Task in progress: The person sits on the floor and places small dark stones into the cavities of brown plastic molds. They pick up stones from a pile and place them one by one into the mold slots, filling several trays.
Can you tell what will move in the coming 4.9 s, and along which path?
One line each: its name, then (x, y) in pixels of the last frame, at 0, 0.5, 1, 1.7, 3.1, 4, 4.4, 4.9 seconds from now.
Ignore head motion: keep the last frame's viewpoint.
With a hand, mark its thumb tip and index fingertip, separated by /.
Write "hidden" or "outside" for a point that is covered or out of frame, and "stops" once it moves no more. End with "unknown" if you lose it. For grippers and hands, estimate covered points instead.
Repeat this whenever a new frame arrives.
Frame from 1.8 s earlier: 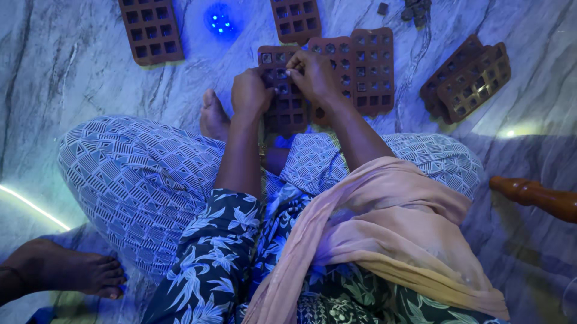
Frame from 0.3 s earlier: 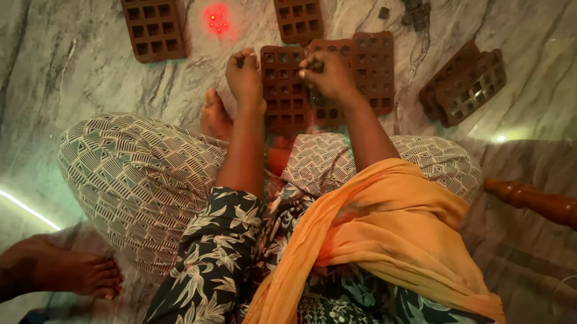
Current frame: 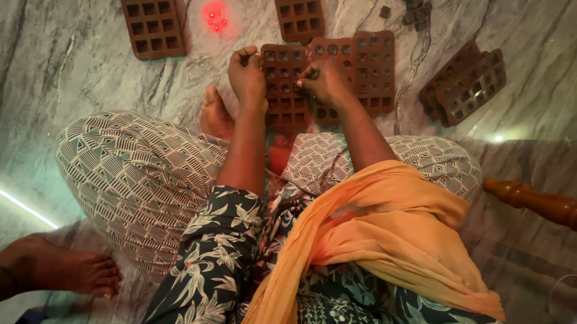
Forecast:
brown mold with square cavities, partly filled: (285, 88) (285, 88) (287, 85) (289, 88) (297, 77) (293, 74) stops
left hand: (258, 55)/(255, 49) (260, 56)/(258, 51) (282, 69)/(256, 49) (287, 70)/(266, 54) (294, 58)/(278, 42) (313, 93)/(306, 60) stops
right hand: (299, 84)/(302, 79) (298, 86)/(306, 82) (332, 47)/(339, 44) (342, 50)/(344, 39) (409, 26)/(418, 14) (342, 81)/(342, 80) (338, 93)/(343, 90) (337, 92)/(341, 91)

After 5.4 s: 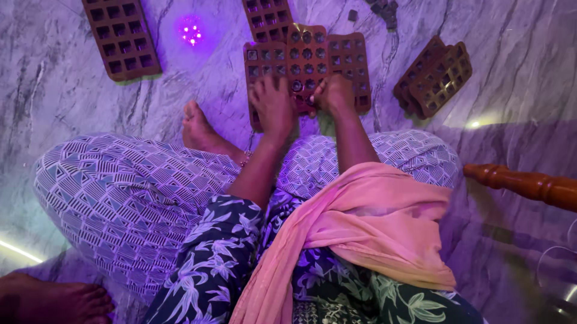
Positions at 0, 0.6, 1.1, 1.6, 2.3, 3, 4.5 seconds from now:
left hand: (292, 100)/(285, 80) (314, 111)/(317, 117) (317, 111)/(320, 119) (315, 113)/(319, 123) (317, 112)/(321, 117) stops
right hand: (313, 98)/(318, 97) (318, 99)/(324, 99) (325, 82)/(328, 86) (343, 11)/outside (337, 61)/(340, 52) (338, 75)/(341, 66) (330, 98)/(333, 91)

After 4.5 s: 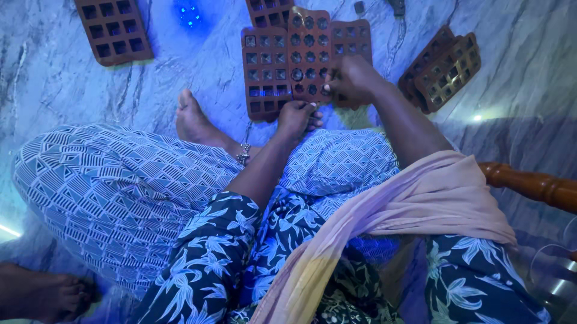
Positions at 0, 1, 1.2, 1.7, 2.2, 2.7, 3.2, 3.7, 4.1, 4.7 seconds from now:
dark brown mold with square cavities, mostly filled: (352, 61) (352, 61) (352, 61) (352, 61) (352, 61) (352, 61) (351, 67) (371, 63) stops
left hand: (314, 104)/(317, 109) (299, 103)/(301, 114) (295, 103)/(299, 108) (296, 104)/(301, 106) (297, 104)/(302, 105) (299, 105)/(303, 106) (300, 100)/(300, 106) (302, 99)/(303, 106) (302, 100)/(302, 106) (295, 92)/(298, 93)
right hand: (327, 89)/(331, 83) (334, 70)/(332, 59) (317, 88)/(316, 76) (307, 97)/(302, 83) (304, 97)/(302, 90) (305, 89)/(303, 82) (364, 59)/(376, 54) (379, 34)/(386, 30) (320, 55)/(331, 58) (330, 51)/(341, 46)

